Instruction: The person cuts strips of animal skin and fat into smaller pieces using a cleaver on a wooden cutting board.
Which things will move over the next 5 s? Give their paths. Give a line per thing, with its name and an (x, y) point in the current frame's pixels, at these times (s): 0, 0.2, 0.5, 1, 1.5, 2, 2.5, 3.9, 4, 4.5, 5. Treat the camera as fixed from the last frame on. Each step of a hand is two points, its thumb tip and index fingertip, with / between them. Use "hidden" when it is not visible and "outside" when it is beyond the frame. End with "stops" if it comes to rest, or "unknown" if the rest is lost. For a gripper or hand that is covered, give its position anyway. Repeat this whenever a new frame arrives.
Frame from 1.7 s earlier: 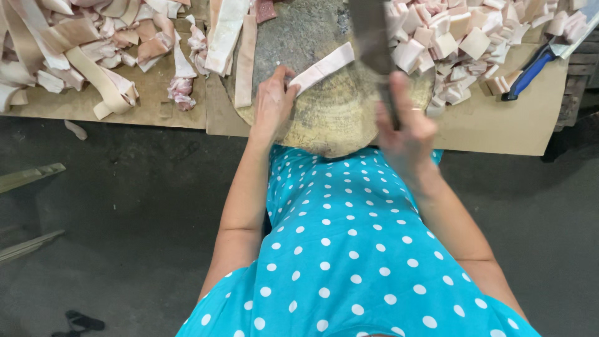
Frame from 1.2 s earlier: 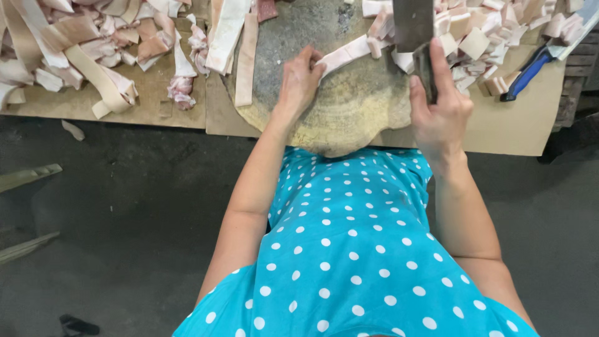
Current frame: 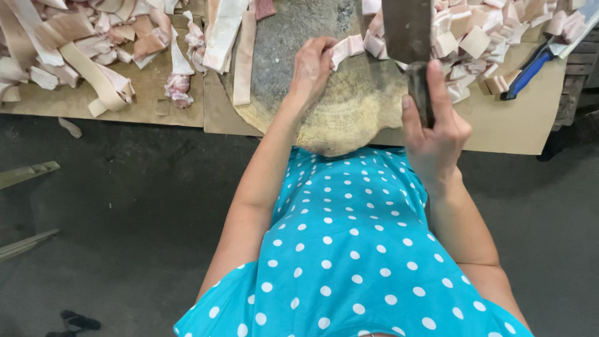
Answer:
steel cleaver: (409, 37) (374, 42) (373, 42) (338, 73) (384, 54) (402, 35) (395, 29) (389, 39) (372, 45) (369, 40) (352, 61)
short pink meaty strip: (264, 8) (264, 8) (264, 8) (298, 29) (330, 49) (328, 51) (324, 56) (322, 60) (319, 61) (319, 61) hidden
narrow tan skin strip: (244, 58) (244, 58) (244, 58) (244, 58) (244, 58) (244, 58) (244, 58) (244, 58) (244, 58) (244, 58) (256, 49)
left hand: (329, 49)/(333, 43) (317, 47)/(319, 35) (334, 59)/(328, 48) outside (310, 44)/(300, 49) (306, 54)/(301, 47) (307, 55)/(304, 53) (309, 53)/(310, 44) (303, 52)/(302, 41) (295, 66)/(292, 52) (266, 65)/(257, 58)
right hand: (407, 101)/(433, 71) (379, 107)/(398, 75) (387, 96)/(403, 59) (370, 136)/(376, 105) (398, 119)/(415, 75) (399, 95)/(430, 67) (401, 92)/(424, 58) (392, 112)/(420, 81) (377, 116)/(401, 90) (381, 101)/(396, 62) (380, 126)/(386, 96)

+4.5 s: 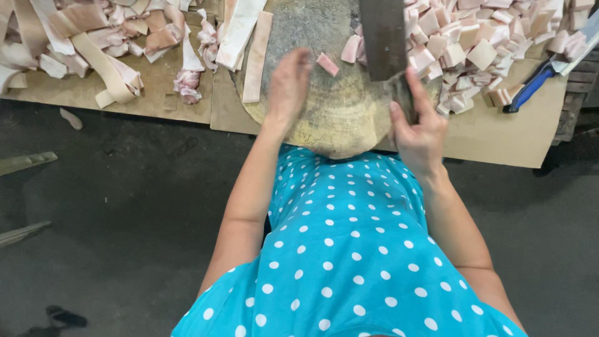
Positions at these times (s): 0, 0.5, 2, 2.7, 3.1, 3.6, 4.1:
steel cleaver: (385, 45) (366, 64) (402, 30) (366, 44) (366, 41) (343, 48) (352, 76)
narrow tan skin strip: (257, 57) (270, 48) (333, 55) (333, 63) (330, 66) (322, 72) hidden
left hand: (307, 67)/(305, 53) (279, 64)/(271, 57) (308, 62)/(308, 57) (318, 67)/(315, 63) (319, 67)/(319, 58) (310, 68)/(306, 54) (248, 53)/(225, 39)
right hand: (392, 105)/(410, 68) (389, 130)/(398, 101) (404, 89)/(429, 59) (375, 107)/(394, 81) (383, 108)/(399, 79) (370, 115)/(378, 81) (384, 140)/(389, 112)

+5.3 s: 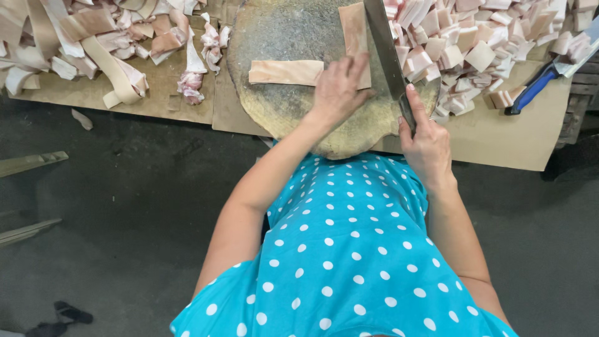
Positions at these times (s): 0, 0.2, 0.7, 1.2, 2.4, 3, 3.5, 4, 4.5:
steel cleaver: (386, 54) (387, 54) (386, 55) (401, 44) (363, 44) (350, 50) (372, 49) (372, 58) (383, 58)
wide white fat strip: (355, 42) (346, 33) (325, 68) (326, 64) (330, 61) (328, 63) (323, 68) hidden hidden
wide peach and white skin strip: (286, 72) (273, 75) (240, 83) (240, 83) (240, 83) (240, 83) (243, 84) (283, 64) (324, 80)
left hand: (369, 95)/(363, 56) (342, 74)/(342, 54) (304, 74)/(304, 72) (297, 71)/(293, 66) (315, 65)/(310, 58) (311, 59)/(310, 52) (268, 85)/(271, 57) (285, 75)/(279, 55) (313, 93)/(322, 66)
right hand: (401, 121)/(411, 85) (405, 121)/(416, 86) (406, 118)/(418, 79) (397, 111)/(425, 84) (373, 110)/(392, 79) (365, 114)/(379, 84) (387, 116)/(400, 81) (396, 122)/(406, 91) (402, 123)/(416, 86)

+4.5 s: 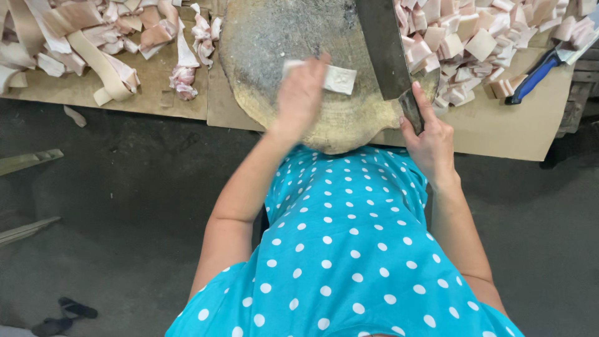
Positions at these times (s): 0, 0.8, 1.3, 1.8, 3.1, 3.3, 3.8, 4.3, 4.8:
steel cleaver: (384, 52) (381, 52) (345, 35) (378, 35) (354, 50) (331, 52) (275, 40) (261, 2) (269, 18)
wide peach and white skin strip: (323, 76) (327, 48) (314, 53) (317, 61) (326, 65) (317, 69) (304, 43) stops
handful of skin and fat scraps: (157, 31) (157, 31) (157, 31) (157, 31) (157, 31) (157, 31) (157, 31) (157, 31) (140, 9)
left hand: (312, 89)/(321, 61) (307, 66)/(296, 57) (291, 63)/(288, 55) (300, 64)/(301, 58) (311, 66)/(311, 58) (310, 68)/(308, 60) (227, 47)/(221, 35) unknown
right hand: (403, 119)/(418, 82) (396, 120)/(409, 82) (360, 94)/(368, 61) (382, 97)/(407, 66) (366, 119)/(381, 91) (364, 111)/(368, 77) (321, 104)/(318, 71) (305, 69)/(300, 34) (306, 77)/(304, 43)

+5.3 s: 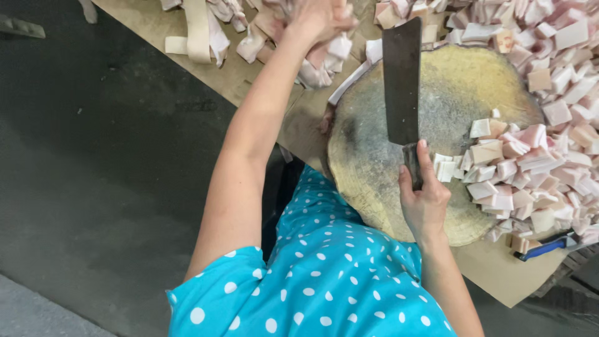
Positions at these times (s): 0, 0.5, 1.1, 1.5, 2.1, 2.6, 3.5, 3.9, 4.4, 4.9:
steel cleaver: (402, 86) (406, 108) (419, 92) (467, 134) (455, 177) (508, 194) (504, 191) (591, 167) outside (519, 204)
bunch of long pale skin strips: hidden hidden (299, 26) (337, 49) (324, 45) (329, 56) (313, 14) stops
heap of pale fat squares: (513, 167) (513, 167) (513, 167) (513, 167) (513, 167) (559, 195) (535, 179) (591, 182) (547, 197) (547, 197)
long cream skin strip: hidden hidden hidden hidden hidden (410, 87) (459, 89) (459, 89) (459, 89) (444, 107)
white fat strip with red streak: hidden hidden hidden hidden hidden (359, 149) (358, 126) stops
left hand: (342, 35)/(337, 15) (351, 29)/(347, 11) (342, 37)/(335, 17) (349, 58)/(349, 17) (363, 33)/(353, 26) (385, 99)/(400, 65) (469, 219)/(512, 175) (555, 201)/outside (543, 125)/(578, 102) (419, 102)/(427, 83)
right hand: (404, 169)/(426, 141) (406, 188)/(429, 161) (418, 173)/(442, 144) (449, 212)/(476, 191) (447, 248)/(469, 232) (476, 255)/(514, 239) (491, 257)/(523, 240) (569, 233)/outside (578, 233)/outside (475, 258)/(525, 249)

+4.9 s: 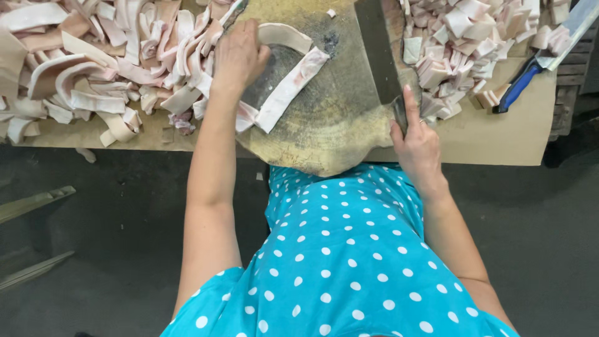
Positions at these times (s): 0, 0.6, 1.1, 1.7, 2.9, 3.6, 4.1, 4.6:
steel cleaver: (378, 54) (389, 61) (394, 64) (357, 58) (347, 54) (331, 55) (320, 52) (350, 62)
long cream skin strip: (271, 33) (227, 70) stops
long white fat strip with pink marks: (291, 89) (294, 79) (346, 71) (317, 88) (316, 77) (315, 83) stops
left hand: (260, 44)/(252, 27) (290, 109)/(272, 88) (331, 78)/(330, 63) (296, 97)/(289, 93) (310, 78)/(303, 73) (311, 78)/(302, 72) (311, 80)/(304, 75) (305, 79)/(303, 72)
right hand: (393, 124)/(412, 85) (398, 125)/(415, 87) (398, 123)/(417, 85) (362, 124)/(375, 92) (357, 114)/(369, 80) (354, 116)/(357, 79) (348, 119)/(353, 85) (356, 124)/(373, 94)

